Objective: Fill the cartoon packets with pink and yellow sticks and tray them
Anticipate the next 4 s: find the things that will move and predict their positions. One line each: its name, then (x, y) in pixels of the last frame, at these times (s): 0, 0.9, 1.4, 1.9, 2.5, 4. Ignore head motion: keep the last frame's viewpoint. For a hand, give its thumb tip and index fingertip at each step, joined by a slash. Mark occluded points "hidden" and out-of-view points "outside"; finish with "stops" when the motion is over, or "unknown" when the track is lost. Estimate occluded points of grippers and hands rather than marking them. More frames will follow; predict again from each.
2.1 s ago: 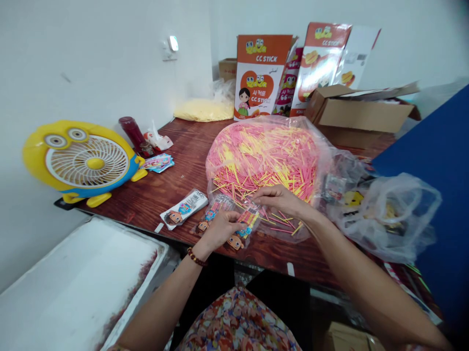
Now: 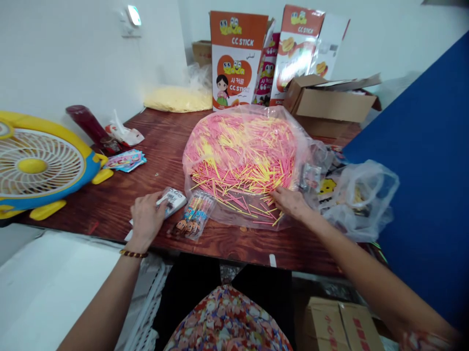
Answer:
clear cartoon packet: (171, 203) (166, 206) (150, 202) (200, 217) (210, 225) (227, 233)
bunch of pink and yellow sticks: hidden hidden (264, 190) (255, 195) (257, 196) (258, 203)
left hand: (166, 200)/(163, 194) (157, 203)/(156, 204) (150, 198)/(146, 198) (202, 208)/(198, 206) (213, 213)/(210, 211) (232, 219)/(229, 224)
right hand: (278, 200)/(273, 198) (270, 185)/(270, 191) (259, 190)/(261, 189) (249, 196)/(250, 197) (250, 197)/(250, 196) (250, 204)/(244, 207)

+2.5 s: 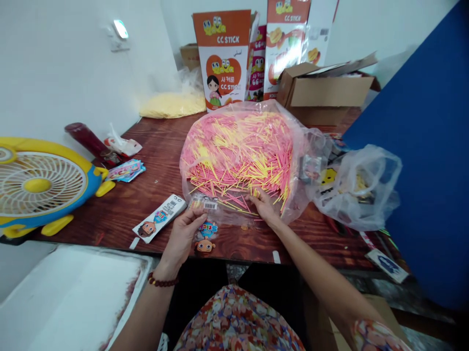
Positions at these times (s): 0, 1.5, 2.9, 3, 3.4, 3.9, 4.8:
clear cartoon packet: (207, 227) (225, 234) (222, 239) (221, 240) (226, 237) (226, 236) (216, 215)
bunch of pink and yellow sticks: (255, 193) (253, 201) (268, 196) (269, 195) (261, 195) (248, 199) (221, 207)
left hand: (209, 215)/(206, 213) (229, 219)/(227, 224) (224, 227)/(221, 238) (222, 227)/(220, 237) (225, 224)/(227, 231) (226, 222)/(228, 229) (211, 208)/(216, 206)
right hand: (248, 196)/(248, 194) (244, 203)/(239, 206) (268, 199)/(267, 199) (268, 197)/(265, 197) (258, 188)/(254, 188) (244, 195)/(237, 196) (229, 203)/(229, 207)

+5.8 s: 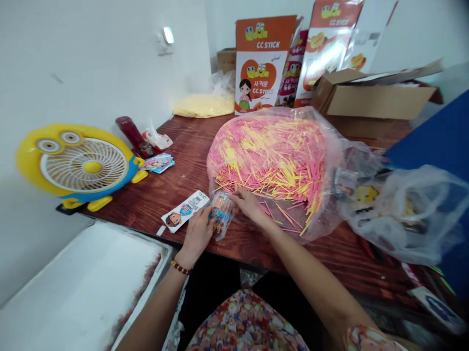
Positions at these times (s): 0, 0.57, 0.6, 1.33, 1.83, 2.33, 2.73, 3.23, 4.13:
clear cartoon packet: (185, 211) (185, 211) (185, 211) (185, 211) (191, 209) (191, 207) (190, 206) (219, 199) (272, 233)
bunch of mostly pink sticks: hidden hidden hidden hidden hidden (276, 191) (277, 193) (276, 200) (281, 205)
left hand: (213, 217)/(215, 206) (189, 206)/(186, 198) (188, 205)/(185, 198) (189, 204)/(186, 199) (185, 202)/(184, 201) (182, 199)/(178, 201) (180, 198)/(176, 200) (193, 195)/(186, 194) (256, 218)/(249, 219)
right hand: (231, 197)/(233, 201) (287, 193)/(285, 192) (286, 193)/(284, 192) (280, 189)/(278, 188) (273, 186)/(271, 191) (270, 190)/(273, 195) (271, 192)/(273, 190) (269, 198)/(268, 197) (276, 201)/(273, 200)

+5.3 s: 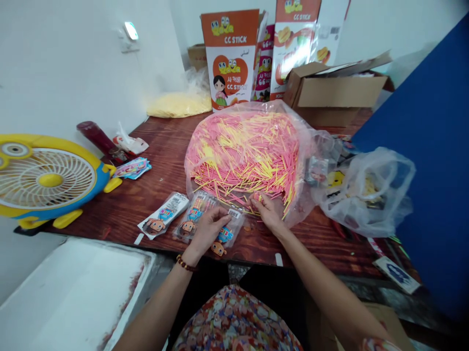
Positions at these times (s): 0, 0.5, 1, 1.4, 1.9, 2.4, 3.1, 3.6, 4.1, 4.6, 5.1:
clear cartoon packet: (226, 233) (225, 237) (225, 238) (231, 235) (228, 230) (217, 219) (188, 222) (193, 212) stops
bunch of mostly pink sticks: (257, 201) (246, 204) (241, 207) (259, 196) (240, 206) (222, 210) (194, 215) (197, 205) stops
left hand: (232, 216)/(228, 218) (233, 221)/(229, 228) (232, 221)/(225, 232) (233, 222)/(233, 231) (232, 218)/(234, 223) (224, 206)/(229, 205) (193, 210)/(197, 208) (189, 210)/(187, 199) (165, 208)/(162, 204) (169, 205)/(164, 202) (161, 203)/(159, 206)
right hand: (252, 198)/(250, 199) (242, 208)/(242, 211) (238, 212)/(238, 215) (259, 186)/(256, 186) (239, 202)/(236, 200) (237, 203)/(234, 199) (206, 206)/(210, 210) (248, 193)/(246, 195) (282, 179)/(279, 178) (282, 178)/(276, 178) (275, 172)/(278, 178)

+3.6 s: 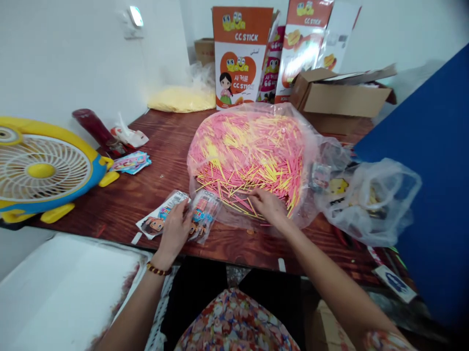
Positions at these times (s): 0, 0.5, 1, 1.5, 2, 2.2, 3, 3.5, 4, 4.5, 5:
clear cartoon packet: (163, 214) (163, 214) (163, 214) (165, 212) (182, 211) (210, 225) (230, 235) (225, 239) (222, 239) (231, 240) (232, 237)
bunch of pink and yellow sticks: hidden hidden hidden hidden (270, 184) (260, 193) (259, 198) (256, 198) (264, 190) (258, 197) (262, 200)
left hand: (192, 211)/(190, 199) (166, 207)/(162, 203) (170, 204)/(165, 200) (161, 202)/(159, 204) (177, 201)/(171, 195) (204, 213)/(201, 211) (223, 219)/(219, 216) (220, 220)/(214, 221) (220, 222)/(215, 224) (227, 222)/(222, 223) (234, 219)/(230, 224)
right hand: (252, 196)/(250, 197) (287, 183)/(283, 182) (286, 183)/(280, 182) (279, 176)/(282, 182) (263, 182)/(264, 186) (256, 191)/(257, 192) (252, 197)/(252, 197) (253, 200)/(251, 204) (256, 189)/(255, 190) (252, 197)/(251, 197) (253, 201)/(250, 202)

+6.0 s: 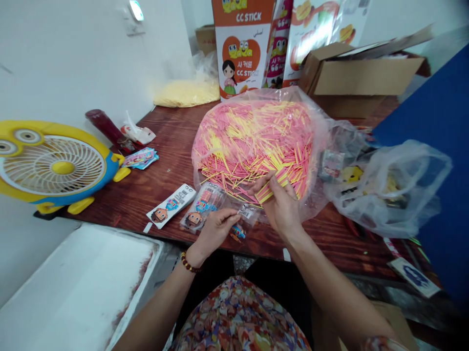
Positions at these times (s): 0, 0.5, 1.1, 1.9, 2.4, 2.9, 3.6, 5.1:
clear cartoon packet: (240, 226) (240, 220) (235, 201) (204, 206) (202, 207) (202, 207) (202, 207) hidden
clear cartoon packet: (171, 206) (171, 206) (171, 206) (171, 206) (171, 206) (175, 202) (170, 202) (208, 208)
bunch of pink and yellow sticks: (271, 186) (253, 195) (237, 194) (206, 198) (206, 199) (206, 199) (206, 199) hidden
left hand: (241, 216)/(240, 225) (239, 210)/(241, 214) (230, 192)/(235, 192) (194, 199)/(194, 190) (178, 198)/(173, 193) (176, 196)/(172, 196) (167, 190)/(168, 190) (205, 200)/(202, 200)
right hand: (272, 174)/(265, 178) (245, 191)/(239, 193) (249, 187)/(244, 188) (211, 186)/(213, 191) (277, 194)/(277, 198) (296, 175)/(292, 174) (291, 175)/(286, 174) (257, 186)/(258, 182)

